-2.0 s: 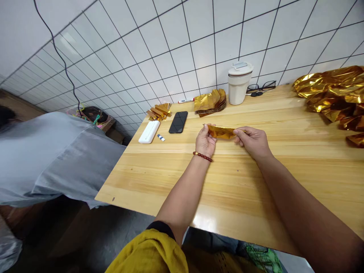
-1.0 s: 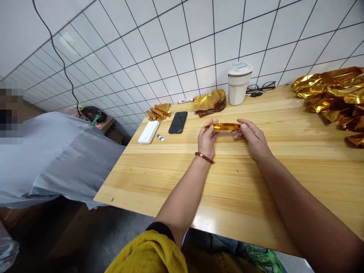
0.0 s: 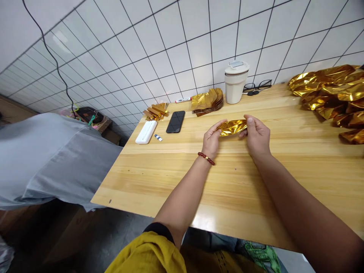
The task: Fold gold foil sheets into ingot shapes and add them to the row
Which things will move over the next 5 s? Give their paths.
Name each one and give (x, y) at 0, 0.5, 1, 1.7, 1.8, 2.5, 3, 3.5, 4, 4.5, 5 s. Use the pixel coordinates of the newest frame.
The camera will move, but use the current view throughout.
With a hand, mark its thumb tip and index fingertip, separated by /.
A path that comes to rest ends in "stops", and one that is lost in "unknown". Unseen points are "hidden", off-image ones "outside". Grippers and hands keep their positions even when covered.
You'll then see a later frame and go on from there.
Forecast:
gold foil ingot: (233, 127) (233, 127) (234, 126) (230, 125) (230, 126) (235, 126) (232, 125) (231, 125) (225, 123) (223, 145) (225, 140)
left hand: (223, 130)/(226, 121) (222, 127)/(223, 120) (225, 127)/(225, 121) (220, 123)/(220, 119) (222, 124)/(222, 119) (227, 124)/(225, 120) (219, 121)/(221, 117) (218, 121)/(221, 118) (210, 121)/(210, 119) (218, 144)/(214, 138) (220, 154)/(223, 151)
right hand: (248, 118)/(242, 116) (240, 121)/(240, 117) (243, 121)/(240, 117) (240, 121)/(235, 120) (239, 122)/(234, 120) (248, 117)/(243, 119) (236, 125)/(238, 118) (240, 123)/(238, 119) (244, 121)/(240, 124) (255, 147)/(255, 143) (256, 147)/(253, 145)

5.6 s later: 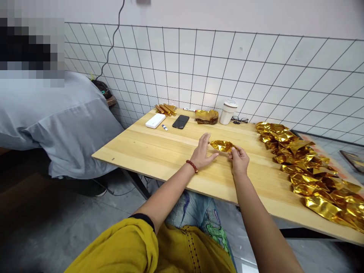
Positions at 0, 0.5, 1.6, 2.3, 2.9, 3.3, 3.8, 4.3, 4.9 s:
gold foil ingot: (222, 146) (218, 147) (211, 147) (214, 145) (212, 145) (210, 157) (220, 167) (215, 141) (216, 144)
left hand: (218, 155)/(212, 134) (216, 149)/(212, 139) (216, 150)/(210, 140) (213, 143)/(211, 142) (204, 138)/(201, 142) (210, 145)/(211, 148) (221, 157)/(218, 156) (207, 137)/(204, 139) (210, 140)/(209, 140)
right hand: (232, 147)/(234, 146) (221, 151)/(227, 149) (215, 155)/(219, 151) (222, 151)/(222, 148) (223, 150)/(223, 154) (236, 144)/(221, 144) (219, 145)/(209, 150) (232, 140)/(223, 143) (220, 146)/(223, 149)

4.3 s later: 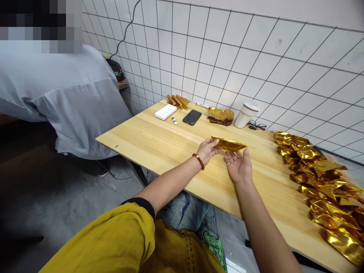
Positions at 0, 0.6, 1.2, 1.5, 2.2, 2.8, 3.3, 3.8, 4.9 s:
gold foil ingot: (229, 145) (229, 148) (226, 148) (221, 143) (225, 147) (227, 146) (223, 143) (229, 148) (228, 148)
left hand: (220, 138)/(216, 140) (224, 143)/(221, 143) (222, 140)/(220, 140) (217, 139)/(216, 138) (230, 149)/(227, 147) (223, 140)/(220, 142) (215, 137)/(214, 139) (226, 145)/(219, 135) (223, 146)/(223, 139)
right hand: (249, 147)/(236, 148) (233, 151)/(235, 155) (232, 156)/(230, 150) (233, 153)/(234, 145) (233, 152)/(228, 157) (232, 152)/(230, 154) (229, 156)/(235, 143) (233, 153)/(233, 151) (240, 149)/(234, 149)

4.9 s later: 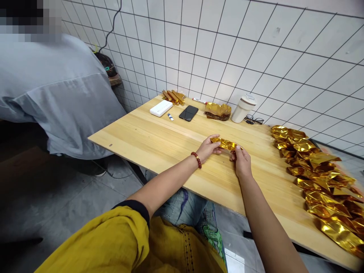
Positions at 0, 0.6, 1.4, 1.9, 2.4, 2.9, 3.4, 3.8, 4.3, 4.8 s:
gold foil ingot: (225, 144) (231, 147) (231, 146) (229, 144) (226, 141) (229, 145) (234, 154) (224, 159) (222, 145) (228, 146)
left hand: (221, 143)/(220, 136) (228, 148)/(229, 137) (224, 143)/(225, 134) (221, 139)/(218, 132) (214, 136)/(216, 133) (223, 142)/(223, 137) (227, 142)/(226, 147) (232, 155)/(231, 149) (228, 145)/(223, 137) (223, 144)/(224, 137)
right hand: (237, 146)/(232, 146) (243, 146)/(236, 144) (245, 145)/(237, 145) (243, 145)/(238, 140) (246, 144)/(242, 140) (236, 146)/(234, 141) (242, 145)/(242, 142) (235, 147)/(232, 143) (226, 150)/(228, 144) (236, 146)/(235, 142)

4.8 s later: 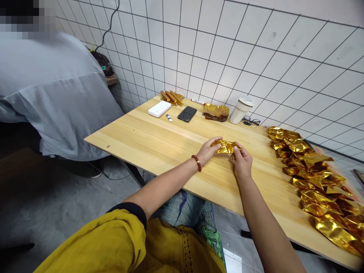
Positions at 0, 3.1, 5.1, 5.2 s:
left hand: (222, 145)/(223, 138) (215, 141)/(213, 137) (203, 115)/(208, 105) (201, 114)/(207, 107)
right hand: (234, 147)/(233, 142) outside (221, 143)/(218, 143) (221, 143)/(218, 143)

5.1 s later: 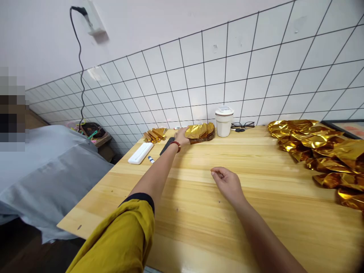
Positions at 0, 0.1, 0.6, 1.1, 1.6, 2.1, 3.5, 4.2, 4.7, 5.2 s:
gold foil sheet with beige backing: (198, 130) (198, 130) (198, 128) (184, 117) (201, 191) (204, 230) (226, 234) (196, 246) (203, 247) (203, 247)
left hand: (188, 141)/(190, 129) (186, 141)/(189, 131) (187, 137)/(188, 138) (185, 123)/(183, 127) (182, 202)/(181, 201) (181, 267)/(185, 237) outside outside/(189, 234) outside/(190, 236) outside/(192, 239)
right hand: (213, 172)/(210, 172) (213, 172)/(210, 172) (213, 173)/(211, 173) (213, 170)/(212, 170) (208, 177)/(212, 166) (210, 210)/(216, 179) (236, 236)/(240, 217) outside/(183, 258) unknown

